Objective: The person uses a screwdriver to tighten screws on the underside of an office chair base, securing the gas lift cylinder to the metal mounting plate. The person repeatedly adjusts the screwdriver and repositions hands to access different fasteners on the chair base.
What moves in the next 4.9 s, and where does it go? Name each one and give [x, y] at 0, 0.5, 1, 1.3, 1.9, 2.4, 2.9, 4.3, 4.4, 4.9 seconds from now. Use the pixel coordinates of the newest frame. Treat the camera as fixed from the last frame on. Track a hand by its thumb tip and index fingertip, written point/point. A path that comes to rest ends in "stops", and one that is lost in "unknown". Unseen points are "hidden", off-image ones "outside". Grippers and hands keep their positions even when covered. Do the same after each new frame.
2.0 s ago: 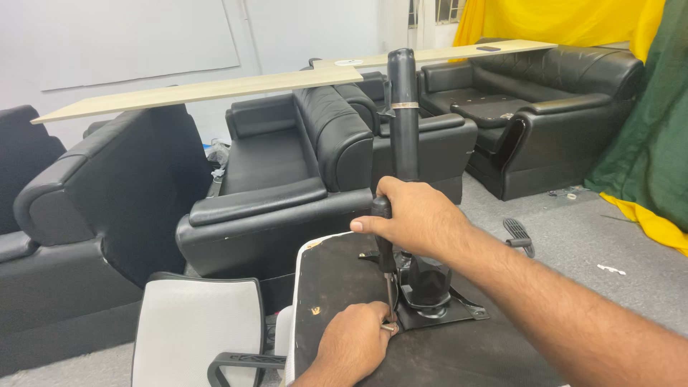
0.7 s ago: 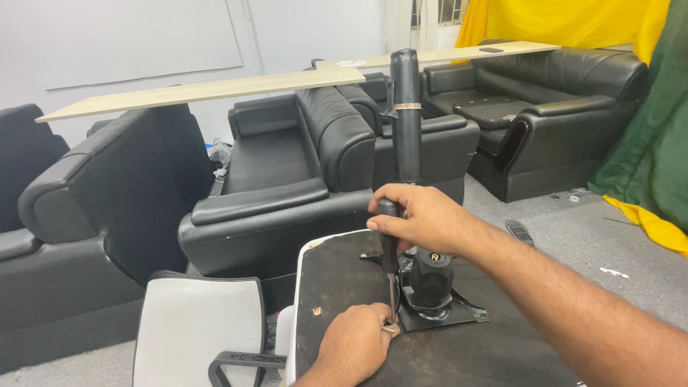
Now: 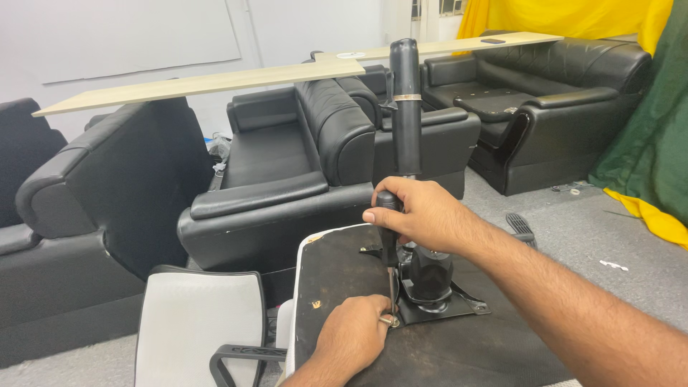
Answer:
black-handled screwdriver: [389, 253] [407, 243] [398, 253] [393, 254] [388, 254] [391, 253] [391, 254] [379, 254] [374, 257] [390, 252]
right hand: [365, 216]/[380, 212] [398, 198]/[404, 193] [384, 207]/[386, 201] [377, 207]/[380, 199] [369, 226]/[370, 184] [369, 221]/[379, 186] [367, 222]/[376, 184] [348, 212]/[357, 189] [345, 215]/[348, 194] [380, 201]/[364, 180]

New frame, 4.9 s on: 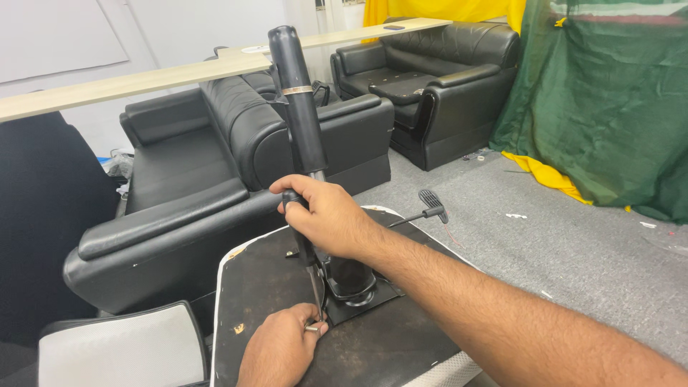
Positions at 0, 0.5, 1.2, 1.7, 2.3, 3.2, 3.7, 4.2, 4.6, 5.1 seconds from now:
black-handled screwdriver: [306, 256] [299, 260] [295, 261] [304, 260] [303, 258] [295, 268] stops
right hand: [286, 205]/[269, 186] [265, 216]/[257, 184] [256, 221]/[266, 193] [264, 213]/[272, 194] [279, 208]/[286, 183] [252, 215]/[263, 190] [274, 205]/[273, 188] [275, 211]/[275, 191] [262, 220]/[275, 192] [285, 208]/[276, 196]

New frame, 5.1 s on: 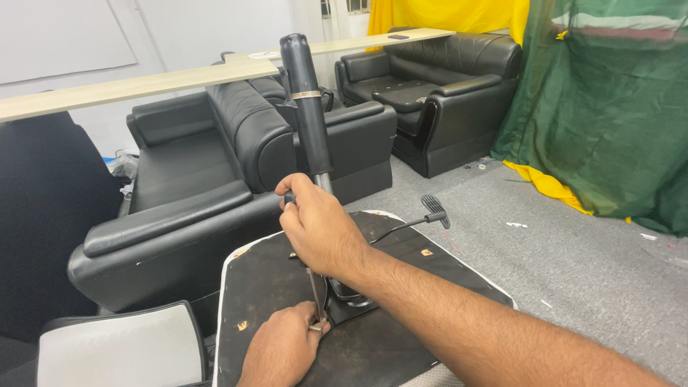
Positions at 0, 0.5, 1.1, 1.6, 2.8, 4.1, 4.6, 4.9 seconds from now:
right hand: [294, 208]/[286, 196] [269, 215]/[268, 188] [271, 216]/[282, 199] [270, 214]/[285, 195] [289, 206]/[291, 186] [296, 223]/[297, 176] [289, 229]/[299, 181] [281, 233]/[310, 184]

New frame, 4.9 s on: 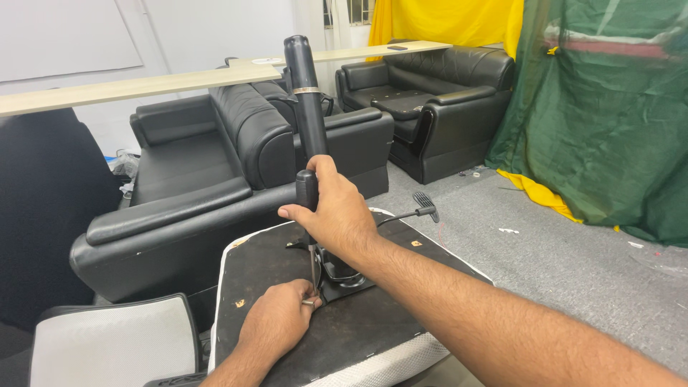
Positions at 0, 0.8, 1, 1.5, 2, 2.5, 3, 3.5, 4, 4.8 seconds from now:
right hand: [282, 211]/[311, 167] [294, 225]/[290, 165] [297, 221]/[296, 160] [292, 222]/[287, 159] [304, 218]/[317, 168] [289, 223]/[296, 160] [295, 220]/[285, 166] [291, 220]/[290, 168] stops

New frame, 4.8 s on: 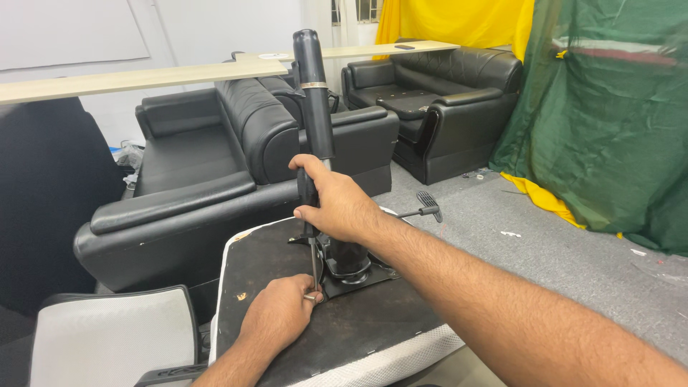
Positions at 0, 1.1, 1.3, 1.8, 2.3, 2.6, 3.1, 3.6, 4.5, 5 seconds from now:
black-handled screwdriver: [311, 230] [311, 226] [313, 226] [315, 226] [313, 225] [318, 227] [325, 225] [326, 224] [322, 227] [320, 228]
left hand: [320, 293]/[313, 298] [318, 294]/[313, 296] [320, 297]/[312, 302] [320, 294]/[317, 292] [321, 295]/[316, 297] [324, 295]/[320, 294] [330, 292]/[326, 291] [324, 292]/[323, 288] [326, 296]/[323, 294] [324, 297]/[323, 294]
right hand: [300, 216]/[293, 165] [298, 192]/[292, 163] [301, 190]/[299, 161] [295, 192]/[304, 165] [296, 195]/[295, 163] [312, 217]/[309, 160] [320, 216]/[316, 158] [314, 212]/[320, 163] [312, 182]/[304, 171] [309, 190]/[306, 153]

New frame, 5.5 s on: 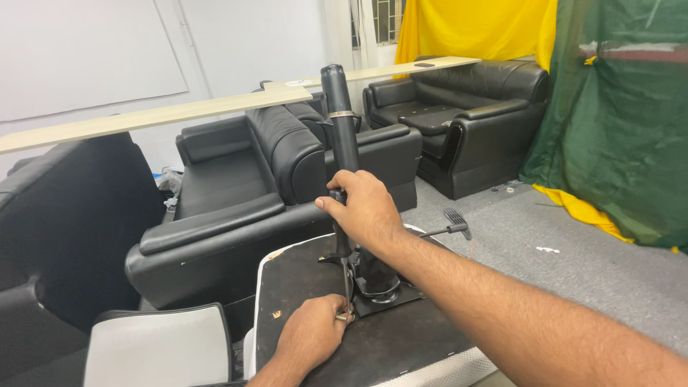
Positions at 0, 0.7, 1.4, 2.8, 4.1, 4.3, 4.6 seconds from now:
black-handled screwdriver: [343, 247] [344, 247] [331, 252] [334, 253] [332, 256] stops
right hand: [321, 204]/[335, 191] [324, 211]/[341, 187] [304, 208]/[314, 191] [310, 205]/[315, 192] [303, 213]/[318, 191] [303, 209]/[309, 189] [306, 210]/[303, 193]

